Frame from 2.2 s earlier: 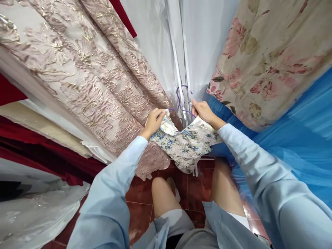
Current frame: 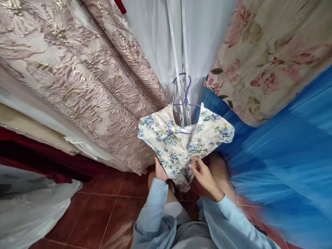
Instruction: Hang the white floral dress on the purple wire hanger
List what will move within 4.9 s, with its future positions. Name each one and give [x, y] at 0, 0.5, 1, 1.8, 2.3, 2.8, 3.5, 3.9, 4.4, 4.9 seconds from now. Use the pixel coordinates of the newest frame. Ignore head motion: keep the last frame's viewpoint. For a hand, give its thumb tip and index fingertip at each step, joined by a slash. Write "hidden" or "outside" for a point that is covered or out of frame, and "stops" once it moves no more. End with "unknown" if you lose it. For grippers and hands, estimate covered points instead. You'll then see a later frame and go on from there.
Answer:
white floral dress: [183, 149] [185, 143] [189, 142] [190, 139] [188, 137] [190, 137] [210, 142] [217, 159] [210, 166] [194, 163]
right hand: [190, 165]/[190, 161] [186, 155]/[188, 161] [186, 155]/[188, 163] [192, 119]/[192, 125] [189, 126]/[192, 131] [187, 155]/[188, 160] [207, 180]/[202, 171] [215, 172]/[215, 179] [235, 149]/[230, 149] [225, 146]/[223, 148]

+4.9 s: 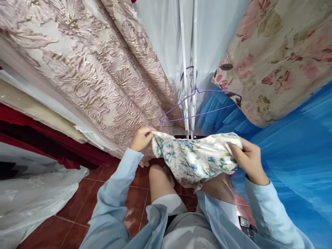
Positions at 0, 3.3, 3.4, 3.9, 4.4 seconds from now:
white floral dress: [196, 159] [209, 125] [214, 123] [220, 143] [185, 170]
purple wire hanger: [198, 101] [213, 80] [228, 74] [214, 113] [161, 119]
left hand: [155, 134]/[157, 133] [159, 103]/[166, 107] [157, 98]/[169, 103] [192, 108]/[187, 114] [173, 108]/[174, 118]
right hand: [229, 145]/[226, 147] [290, 91]/[261, 86] [299, 92]/[268, 86] [304, 111]/[267, 103] [193, 239]/[186, 199]

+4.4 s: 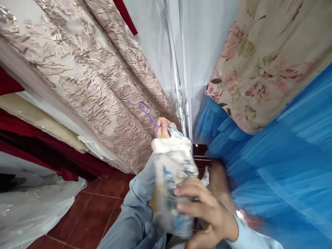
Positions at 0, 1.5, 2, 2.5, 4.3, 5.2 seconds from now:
white floral dress: [175, 176] [176, 146] [175, 146] [178, 141] [183, 137] [189, 168]
purple wire hanger: [157, 129] [174, 115] stops
right hand: [183, 248]/[174, 204] [184, 162]/[187, 163] [183, 166]/[185, 172] [181, 168]/[183, 175] [175, 155]/[176, 156] [190, 156]/[193, 160]

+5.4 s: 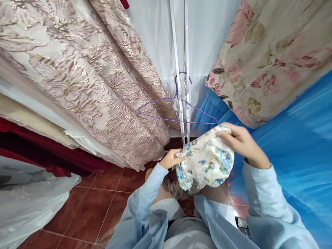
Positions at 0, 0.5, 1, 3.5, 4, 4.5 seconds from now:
white floral dress: [203, 160] [191, 148] [192, 139] [160, 157] [173, 149] [182, 143]
purple wire hanger: [177, 108] [177, 108] [177, 108] hidden hidden [184, 108]
left hand: [187, 158]/[187, 157] [178, 150]/[171, 157] [175, 158]/[171, 152] unknown
right hand: [214, 134]/[218, 139] [200, 111]/[200, 115] [197, 106]/[199, 108] [166, 189]/[166, 190] [172, 200]/[173, 202] [183, 160]/[186, 157]

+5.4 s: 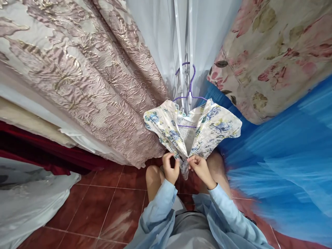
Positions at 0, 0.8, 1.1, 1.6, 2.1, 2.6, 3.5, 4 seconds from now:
white floral dress: [189, 135] [194, 132] [194, 132] [197, 127] [200, 132] [212, 132] [197, 156] [188, 144]
left hand: [177, 158]/[174, 153] [200, 164]/[200, 164] [183, 133]/[183, 125] [165, 101]/[167, 101] [167, 126]/[168, 127] [226, 144]/[227, 147] [154, 130]/[157, 132] [164, 102]/[169, 103]
right hand: [186, 158]/[188, 163] [191, 106]/[191, 113] [193, 113]/[193, 118] [190, 130]/[191, 135] [188, 148]/[189, 144] [202, 164]/[200, 162] [223, 144]/[224, 145] [210, 147]/[213, 150]

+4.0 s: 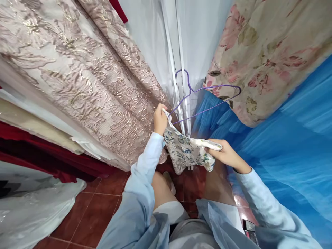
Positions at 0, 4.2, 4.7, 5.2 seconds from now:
white floral dress: [186, 149] [175, 140] [178, 137] [178, 141]
left hand: [162, 111]/[166, 111] [168, 165]/[168, 164] [184, 164]/[186, 163] [187, 168]/[188, 169]
right hand: [206, 150]/[208, 153] [181, 159]/[183, 163] [181, 158]/[185, 165] [175, 110]/[177, 118]

